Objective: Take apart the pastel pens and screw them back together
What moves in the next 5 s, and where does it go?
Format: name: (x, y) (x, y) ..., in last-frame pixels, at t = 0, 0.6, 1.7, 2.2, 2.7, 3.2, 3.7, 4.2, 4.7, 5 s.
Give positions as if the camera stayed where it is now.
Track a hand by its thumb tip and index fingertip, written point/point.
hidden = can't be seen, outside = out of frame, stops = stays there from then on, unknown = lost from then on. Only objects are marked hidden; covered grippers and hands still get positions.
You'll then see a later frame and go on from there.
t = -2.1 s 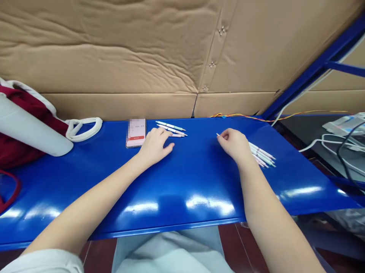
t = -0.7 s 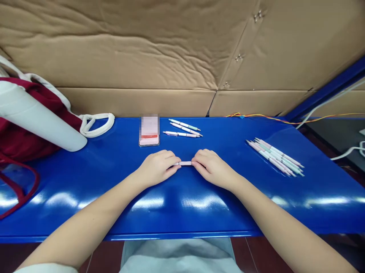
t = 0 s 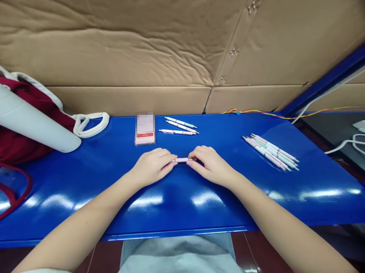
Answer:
pink and white pen: (172, 160) (171, 160) (165, 155) (160, 155) (160, 156) (165, 156) (167, 156) (168, 157) stops
small metal pen tip: (189, 159) (191, 160) (198, 149) (184, 162) (187, 165) (189, 167) (192, 170) (192, 170) (192, 170) (191, 165)
small pen spring: hidden hidden hidden (182, 162) (181, 165) (184, 156) (188, 154) (187, 156) stops
left hand: (175, 163)/(177, 159) (174, 162)/(176, 160) (168, 156)/(170, 154) (180, 163)/(180, 158) (177, 163)/(178, 156) (170, 156)/(170, 156) (171, 158)/(173, 156) stops
right hand: (188, 161)/(190, 163) (191, 161)/(191, 162) (200, 149)/(197, 151) (184, 164)/(182, 163) (188, 162)/(187, 159) (188, 158)/(187, 161) (192, 155)/(191, 159) (193, 155)/(192, 159) (190, 157)/(188, 161) (187, 164)/(186, 154)

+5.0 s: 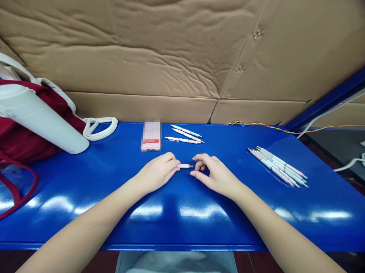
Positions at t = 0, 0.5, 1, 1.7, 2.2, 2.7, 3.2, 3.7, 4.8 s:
small metal pen tip: (198, 174) (196, 167) (193, 169) (193, 168) (193, 168) (194, 168) (191, 174) (193, 169) hidden
left hand: (178, 167)/(181, 165) (178, 169)/(180, 165) (180, 170)/(181, 167) (181, 170)/(182, 167) (180, 169)/(182, 166) (180, 169)/(184, 168) (179, 172)/(180, 176) (174, 172)/(175, 164) (174, 169)/(174, 166)
right hand: (192, 173)/(192, 162) (197, 169)/(196, 169) (195, 170)/(191, 171) (192, 166)/(191, 170) (193, 168)/(191, 169) (193, 167)/(193, 169) (191, 173)/(189, 174) (192, 170)/(192, 171) (193, 169)/(192, 173)

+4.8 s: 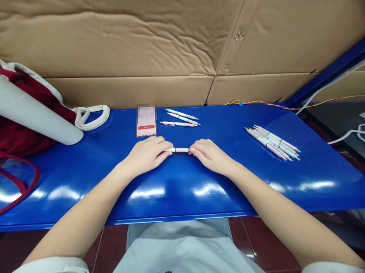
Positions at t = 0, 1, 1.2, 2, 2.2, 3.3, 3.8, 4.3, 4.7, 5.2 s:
pink and white pen: (174, 150) (177, 149) (179, 147) (181, 126) stops
pink and white pen: hidden hidden hidden (257, 146) (230, 161) (176, 154) (175, 153) (174, 153) (175, 151) (167, 149)
left hand: (171, 152)/(171, 149) (172, 150)/(174, 148) (174, 149)/(175, 148) (179, 140)/(175, 137) (180, 151)/(176, 152) (180, 154)/(179, 155) (178, 155)/(178, 153) (177, 154)/(177, 153) (178, 153)/(177, 152) (176, 150)/(174, 143)
right hand: (190, 151)/(189, 155) (192, 149)/(191, 150) (193, 147)/(193, 149) (240, 134)/(241, 135) (215, 142)/(213, 142) (195, 153)/(194, 158) (192, 154)/(193, 158) (192, 153)/(190, 153) (196, 153)/(195, 153) (196, 150)/(194, 150)

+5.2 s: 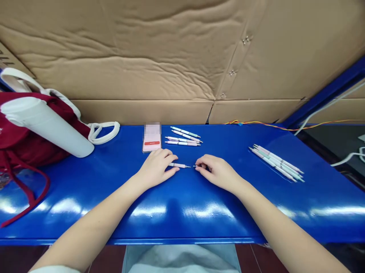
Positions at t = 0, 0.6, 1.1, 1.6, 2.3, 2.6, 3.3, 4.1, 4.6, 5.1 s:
pink and white pen: (171, 165) (169, 164) (171, 164) (172, 163) (175, 159) stops
small metal pen tip: (195, 166) (194, 170) (203, 171) (203, 171) (203, 171) (203, 171) (203, 171) hidden hidden (222, 157)
small pen spring: hidden (189, 171) (187, 180) (187, 180) (204, 157) (199, 159) (197, 161) (194, 157) stops
left hand: (179, 167)/(177, 160) (185, 170)/(185, 170) (177, 169)/(176, 164) (167, 165)/(167, 165) (170, 162)/(170, 161) stops
right hand: (198, 168)/(196, 167) (194, 172)/(193, 173) (192, 176)/(192, 171) (183, 202)/(185, 187) (206, 160)/(206, 162) (204, 160)/(203, 162) (202, 162)/(202, 164) (204, 167)/(197, 165) (222, 177)/(221, 164) (222, 156)/(222, 158)

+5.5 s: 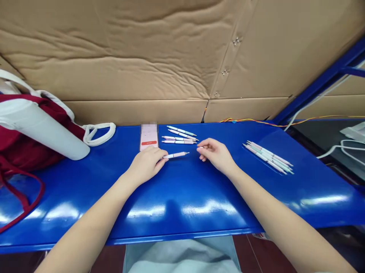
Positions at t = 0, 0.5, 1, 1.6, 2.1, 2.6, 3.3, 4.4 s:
pink and white pen: (171, 155) (174, 158) (177, 158) (179, 160) (177, 160) (179, 162) (176, 160) (176, 148)
small metal pen tip: (199, 148) (191, 157) (192, 157) (194, 158) (193, 159) (195, 162) (192, 160) hidden
left hand: (166, 158)/(167, 156) (169, 161)/(170, 159) (171, 162)/(172, 160) (173, 162)/(175, 162) (171, 162)/(173, 161) (173, 164)/(176, 158) (170, 161)/(173, 159) (178, 150)/(176, 149)
right hand: (195, 148)/(198, 146) (192, 158)/(192, 156) (194, 157)/(192, 158) (194, 157)/(194, 158) (193, 159)/(193, 158) (196, 154)/(197, 167) (193, 161)/(192, 163) (220, 139)/(225, 144)

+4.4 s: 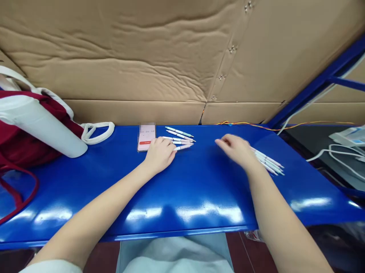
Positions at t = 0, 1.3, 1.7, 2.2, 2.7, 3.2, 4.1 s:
left hand: (176, 151)/(174, 150) (174, 167)/(176, 164) (175, 168)/(175, 166) (176, 168)/(176, 165) (176, 168)/(175, 165) stops
right hand: (217, 142)/(222, 147) (185, 164)/(184, 164) (186, 165)/(185, 167) (185, 167)/(186, 168) (187, 164)/(186, 168) (185, 166)/(185, 164) (184, 165)/(184, 168)

